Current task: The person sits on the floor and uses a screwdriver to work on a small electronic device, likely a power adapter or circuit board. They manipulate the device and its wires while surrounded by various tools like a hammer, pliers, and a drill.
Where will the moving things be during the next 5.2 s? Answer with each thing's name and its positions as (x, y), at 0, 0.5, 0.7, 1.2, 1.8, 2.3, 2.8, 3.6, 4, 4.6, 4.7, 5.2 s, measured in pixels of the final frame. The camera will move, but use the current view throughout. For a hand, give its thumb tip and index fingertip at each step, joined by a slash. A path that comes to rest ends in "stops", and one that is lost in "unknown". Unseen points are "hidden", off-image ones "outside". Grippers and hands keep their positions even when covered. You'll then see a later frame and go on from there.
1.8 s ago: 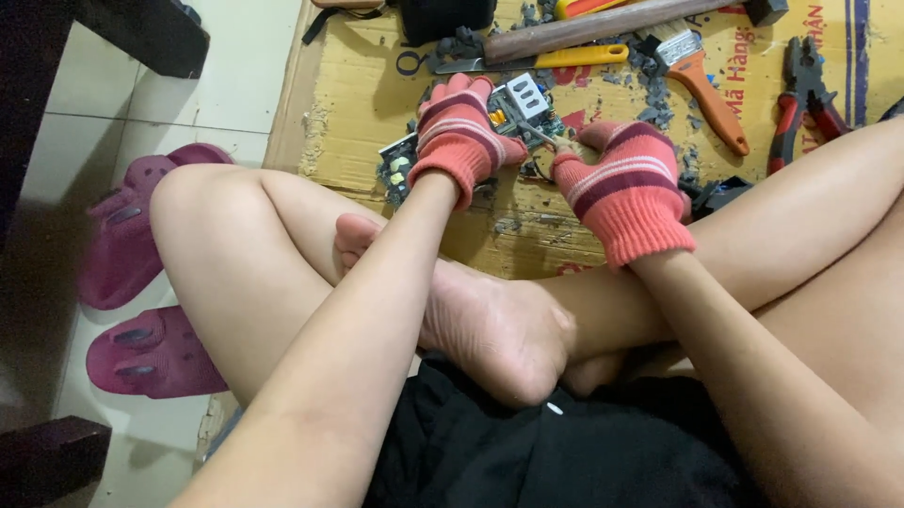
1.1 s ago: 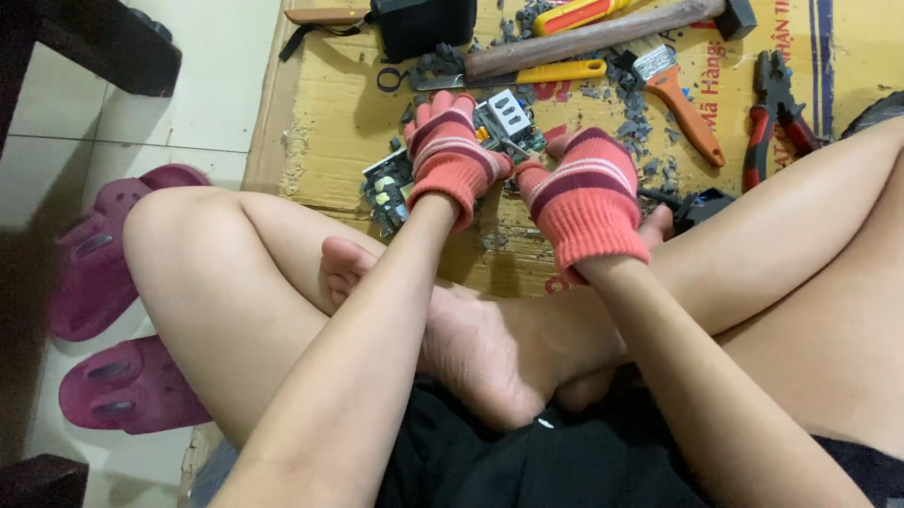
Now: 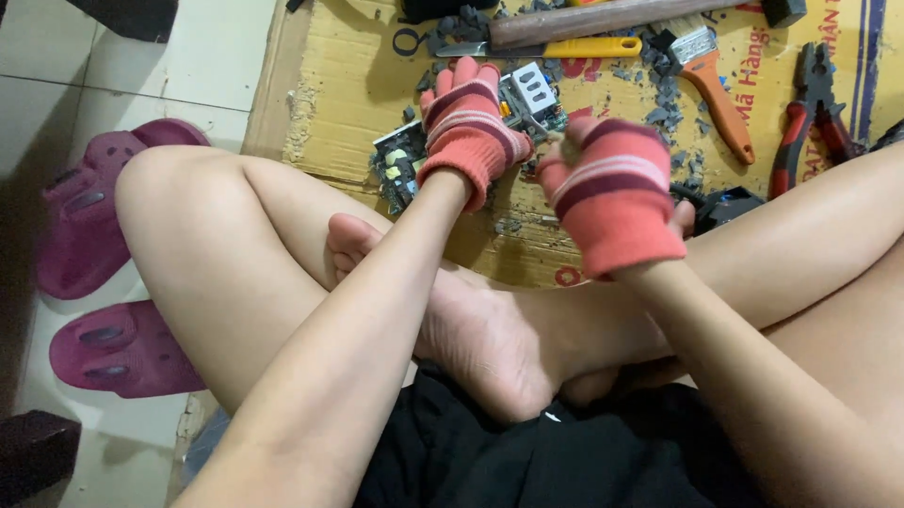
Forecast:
green circuit board: (466, 137) (469, 143) (464, 144) (468, 148) (464, 139) (477, 135) (480, 131) (474, 136) (474, 136) (478, 158) (474, 161) (466, 160)
small clear-handled screwdriver: (551, 143) (561, 148) (552, 154) (552, 152) (547, 128) (595, 135) (586, 149) (592, 118) (629, 112) (643, 115) (642, 114) (637, 101)
left hand: (519, 147)/(488, 84) (524, 155)/(491, 88) (523, 155)/(489, 91) (523, 153)/(488, 85) (525, 138)/(487, 84) (531, 161)/(489, 85) (525, 169)/(483, 88) (377, 77)/(383, 91) (371, 114)/(411, 83) (477, 161)/(508, 185) (473, 161)/(494, 182) (459, 164)/(478, 191)
right hand: (544, 180)/(571, 159) (562, 161)/(574, 142) (552, 170)/(572, 148) (570, 138)/(560, 165) (542, 139)/(562, 125) (608, 153)/(614, 131) (593, 163)/(602, 148) (596, 125)/(600, 116) (641, 127)/(656, 109) (655, 136)/(656, 115) (652, 135)/(650, 116) (655, 117)/(643, 114)

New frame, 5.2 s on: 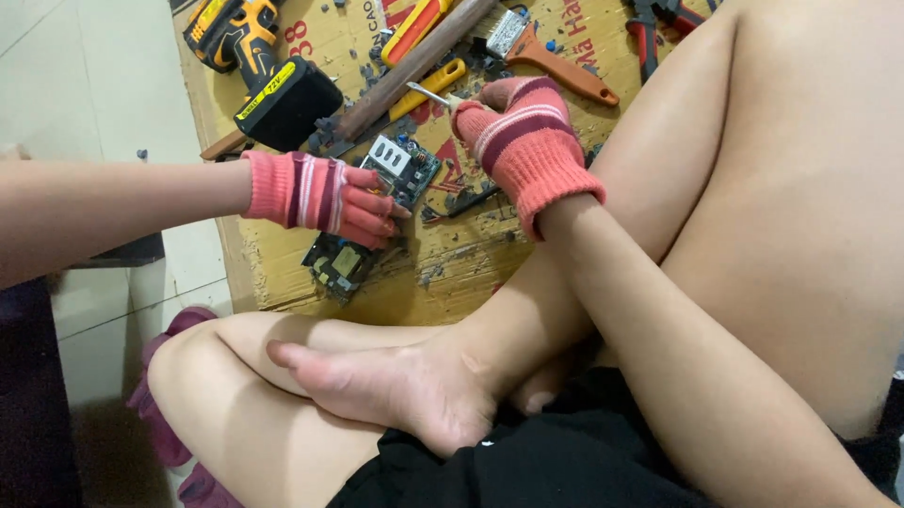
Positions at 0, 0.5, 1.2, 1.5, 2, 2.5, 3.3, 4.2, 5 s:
green circuit board: (371, 214) (386, 207) (322, 239) (338, 230) (340, 229) (335, 243) (342, 243) (341, 242) (351, 240)
small clear-handled screwdriver: (455, 104) (452, 100) (455, 99) (458, 123) (421, 177) (403, 194) (400, 188) (378, 179) (379, 170)
left hand: (364, 222)/(389, 237) (377, 211)/(400, 206) (340, 272)/(310, 213) (363, 246)/(317, 178) (408, 200)/(344, 179) (405, 206)/(346, 188) (409, 202)/(355, 186) stops
right hand: (470, 112)/(478, 107) (464, 111)/(477, 94) (469, 112)/(466, 109) (475, 131)/(468, 125) (434, 178)/(428, 180) (416, 183)/(415, 201) (413, 176)/(408, 190) (378, 183)/(386, 174) (376, 175)/(389, 172)

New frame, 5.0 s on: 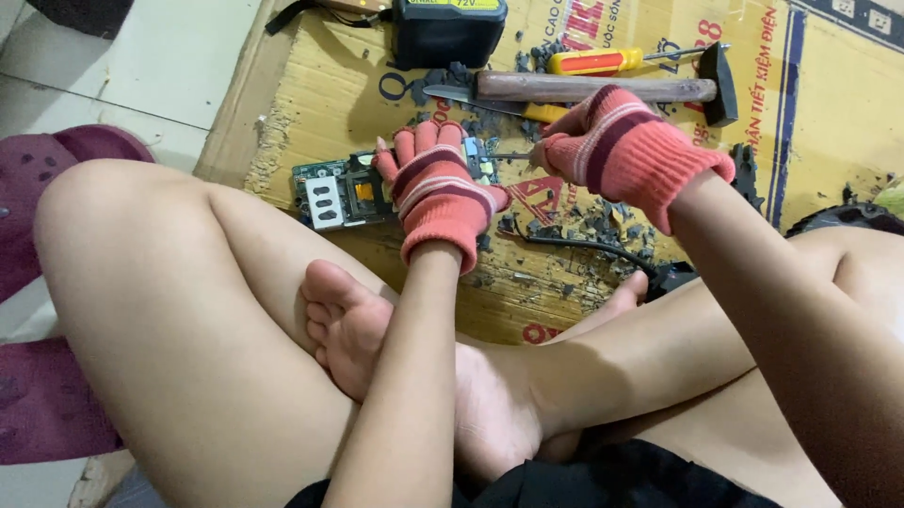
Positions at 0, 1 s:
right hand: (540, 160)/(535, 162) (537, 182)/(530, 172)

